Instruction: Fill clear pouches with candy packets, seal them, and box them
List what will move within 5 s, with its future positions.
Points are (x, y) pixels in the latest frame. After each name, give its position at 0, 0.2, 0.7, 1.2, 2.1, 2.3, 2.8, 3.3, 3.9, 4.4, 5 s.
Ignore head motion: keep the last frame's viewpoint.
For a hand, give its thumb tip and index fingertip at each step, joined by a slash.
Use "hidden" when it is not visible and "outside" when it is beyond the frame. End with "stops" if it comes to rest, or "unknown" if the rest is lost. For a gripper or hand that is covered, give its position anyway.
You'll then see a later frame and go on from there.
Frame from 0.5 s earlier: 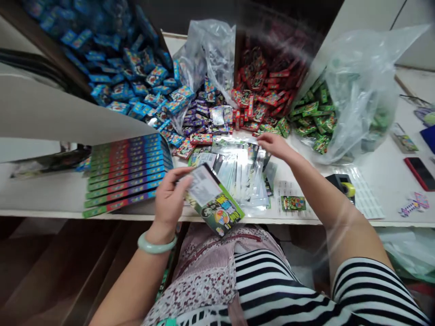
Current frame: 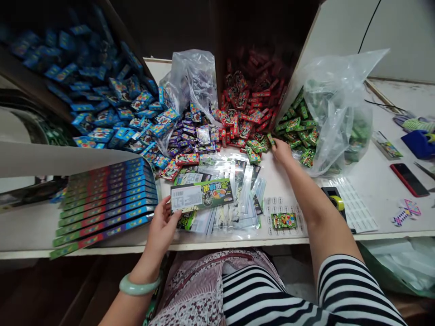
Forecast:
clear pouch with green and black printed label: (202, 195) (209, 197) (208, 200) (204, 203) (204, 203) (204, 203) (204, 203) (213, 195) (209, 207) (205, 210) (205, 210)
green candy packet: (271, 141) (272, 146) (256, 168) (229, 208) (225, 209) (226, 210) (229, 210) (251, 181) (234, 192) (238, 203) (223, 206)
left hand: (182, 208)/(171, 197) (185, 212)/(175, 198) (194, 211)/(194, 199) (225, 212)/(224, 202) (216, 205)/(225, 216) (226, 220)/(221, 217) (227, 215)/(224, 213) (220, 210)/(217, 181) (216, 223)/(211, 188) (214, 229)/(209, 192) (214, 229)/(208, 193)
right hand: (273, 147)/(270, 140) (277, 148)/(274, 142) (262, 169)/(257, 163) (231, 198)/(226, 196) (226, 200)/(219, 190) (228, 199)/(220, 189) (230, 224)/(222, 194) (246, 193)/(252, 167) (233, 205)/(234, 174) (241, 217)/(228, 193) (228, 218)/(220, 200)

